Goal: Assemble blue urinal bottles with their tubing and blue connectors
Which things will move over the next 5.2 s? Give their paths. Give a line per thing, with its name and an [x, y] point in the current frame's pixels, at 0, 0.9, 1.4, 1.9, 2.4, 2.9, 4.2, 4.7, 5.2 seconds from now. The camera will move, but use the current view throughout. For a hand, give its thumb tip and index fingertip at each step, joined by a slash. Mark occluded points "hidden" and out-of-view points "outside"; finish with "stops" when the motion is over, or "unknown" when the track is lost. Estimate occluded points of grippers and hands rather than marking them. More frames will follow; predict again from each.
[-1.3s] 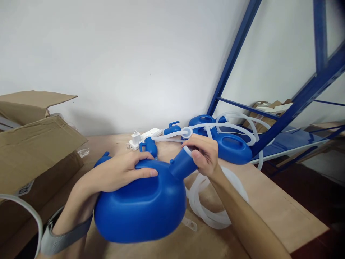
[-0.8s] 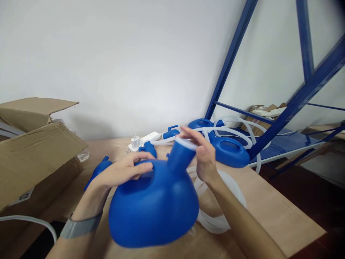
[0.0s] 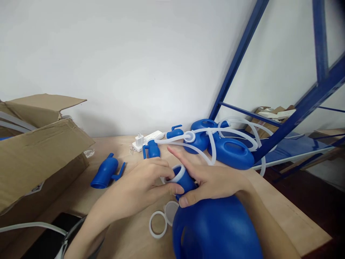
blue urinal bottle: [215, 227] [222, 231] [218, 226] [221, 226] [222, 228] [223, 230] [195, 235] [168, 237] [147, 239]
white plastic ring: [176, 174] [159, 199] [158, 204] [159, 207] [159, 209] [159, 209] [121, 200] [125, 208] [129, 217]
left hand: [184, 182]/[171, 192] [174, 211]/[162, 213] [166, 218]/[159, 217] [166, 218]/[158, 217] [165, 217]/[159, 218] [163, 217]/[160, 218] [127, 204]/[122, 217] unknown
right hand: [178, 204]/[165, 143] [175, 210]/[159, 192] [157, 218]/[168, 205] [160, 219]/[169, 206] [159, 219]/[168, 207] [160, 220]/[169, 208] [227, 182]/[227, 160] unknown

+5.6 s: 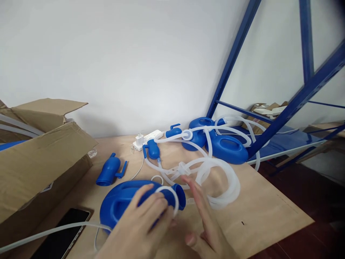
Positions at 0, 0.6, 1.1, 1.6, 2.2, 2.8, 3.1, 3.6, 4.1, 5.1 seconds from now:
blue urinal bottle: [132, 203] [136, 209] [142, 210] [136, 212] [136, 212] [134, 225] [130, 258] [110, 252] [134, 235] [134, 235]
white plastic ring: [167, 201] [178, 196] [178, 187] [170, 180] [166, 184] [179, 194] stops
white plastic ring: [157, 181] [157, 181] [157, 181] [157, 181] [157, 181] [157, 181] [157, 181] [157, 182] [161, 170] [153, 147]
blue connector cup with handle: [109, 170] [109, 170] [109, 170] [109, 170] [109, 170] [109, 170] [109, 170] [109, 170] [110, 162] [134, 138]
left hand: [162, 215]/[175, 214] [171, 207]/[161, 177] [154, 207]/[145, 185] [148, 198]/[135, 194] [146, 194]/[134, 191] [139, 210]/[130, 198] outside/[126, 232] [127, 200]/[132, 191] [114, 165]/[101, 151] [150, 150]/[115, 122]
right hand: [179, 228]/[184, 182] [181, 204]/[178, 182] [179, 195]/[168, 176] [164, 175]/[155, 174] [164, 173]/[157, 180] [170, 195]/[159, 184] [163, 201]/[153, 185] [160, 188]/[152, 177] [166, 169]/[161, 157] [154, 145]/[152, 138]

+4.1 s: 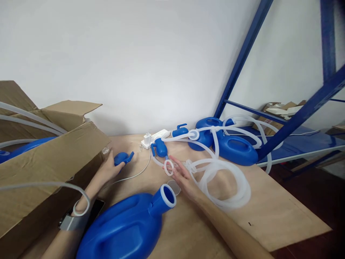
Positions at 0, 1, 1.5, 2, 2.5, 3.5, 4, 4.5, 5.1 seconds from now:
blue urinal bottle: [124, 229] [124, 229] [124, 229] [124, 229] [124, 229] [151, 224] [130, 200] [132, 193] [133, 192]
white plastic ring: [169, 168] [162, 145] [173, 138] [171, 151] [169, 157] [237, 156] [188, 191] [177, 202] [174, 200]
blue connector cup with handle: [122, 158] [145, 137] [154, 139] [153, 155] [153, 161] [216, 162] [173, 202] [163, 218] [162, 218]
coiled translucent white tubing: [223, 183] [223, 183] [223, 183] [223, 183] [223, 183] [223, 183] [223, 183] [223, 183] [210, 182]
left hand: [125, 161]/[113, 148] [159, 148]/[127, 122] [137, 132]/[146, 136] [150, 144]/[147, 141] [159, 167]/[156, 148] [160, 239]/[163, 183] [133, 184]/[134, 175] [134, 178]/[136, 170] [140, 179]/[136, 173]
right hand: [174, 167]/[168, 155] [163, 144]/[160, 137] [172, 138]/[169, 129] [170, 148]/[167, 138] [168, 147]/[158, 144] [228, 151]/[225, 146] [179, 194]/[179, 181] [175, 225]/[167, 196] [181, 151]/[178, 143]

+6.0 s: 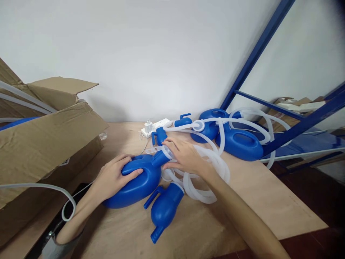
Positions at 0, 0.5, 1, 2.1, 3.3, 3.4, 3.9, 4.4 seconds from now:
coiled translucent white tubing: [205, 173] [201, 182] [213, 191] [205, 179] [200, 186] [201, 186] [198, 186] [198, 188]
left hand: [142, 168]/[136, 164] [145, 169]/[136, 168] [150, 165]/[152, 142] [158, 161]/[156, 163] [156, 159]/[153, 166] stops
right hand: [161, 168]/[160, 144] [160, 160]/[155, 143] [160, 160]/[153, 147] [158, 155]/[161, 153] [159, 156]/[160, 156] [160, 155]/[160, 157] [160, 153]/[159, 158] [157, 154]/[159, 155]

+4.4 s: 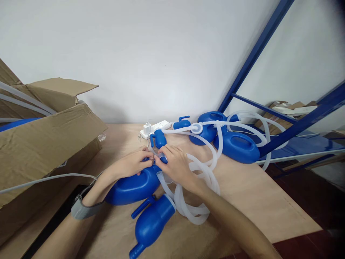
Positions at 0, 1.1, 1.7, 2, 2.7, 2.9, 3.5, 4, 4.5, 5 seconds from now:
white plastic ring: [170, 201] [170, 201] [168, 181] [158, 143] [142, 160] [139, 160] [144, 166] [144, 169] [147, 171] [148, 164]
blue connector cup with handle: [153, 222] [153, 222] [154, 190] [160, 159] [162, 162] [159, 163] [165, 168] [167, 169] [170, 170] [168, 165]
coiled translucent white tubing: [196, 190] [212, 171] [207, 157] [208, 157] [209, 157] [210, 156] [213, 152] [211, 151] [210, 153] [209, 150]
left hand: [156, 160]/[151, 166] [170, 182]/[161, 178] [147, 207]/[155, 182] [161, 172]/[156, 143] [153, 169]/[159, 150] [152, 170]/[159, 154] [161, 178]/[163, 156] [163, 180]/[163, 161] [167, 182]/[167, 162] [167, 176]/[166, 156]
right hand: [156, 155]/[158, 157] [185, 183]/[179, 182] [179, 178]/[172, 171] [177, 178]/[173, 171] [180, 176]/[177, 169] [183, 174]/[178, 166] [179, 180]/[185, 175] [181, 169]/[183, 173] [186, 169]/[181, 171] [181, 170]/[182, 167]

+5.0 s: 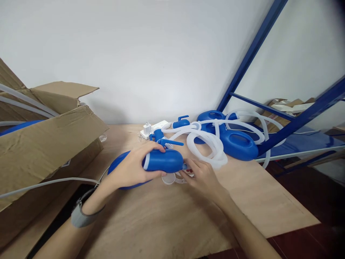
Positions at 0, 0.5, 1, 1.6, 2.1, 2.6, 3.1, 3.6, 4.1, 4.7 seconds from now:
white plastic ring: [147, 161] [138, 154] [139, 156] [142, 159] [142, 158] [143, 160] [150, 169] [151, 171] [148, 162] [149, 162]
blue connector cup with handle: [165, 161] [156, 155] [158, 157] [161, 158] [162, 157] [163, 158] [168, 162] [170, 163] [168, 159] [168, 159]
left hand: [166, 173]/[165, 154] [157, 165]/[155, 146] [157, 167]/[157, 148] [161, 168]/[161, 149] [161, 167]/[159, 149] [162, 168]/[162, 151] [162, 170]/[167, 160] [163, 171]/[170, 164] [164, 166]/[164, 152] [163, 167]/[164, 152]
right hand: [180, 167]/[181, 165] [192, 175]/[186, 168] [204, 162]/[198, 159] [188, 162]/[183, 164] [183, 165]/[178, 169] [181, 165]/[178, 172] [180, 165]/[178, 173] [182, 165]/[181, 172] [183, 162]/[179, 172] [184, 163]/[177, 169]

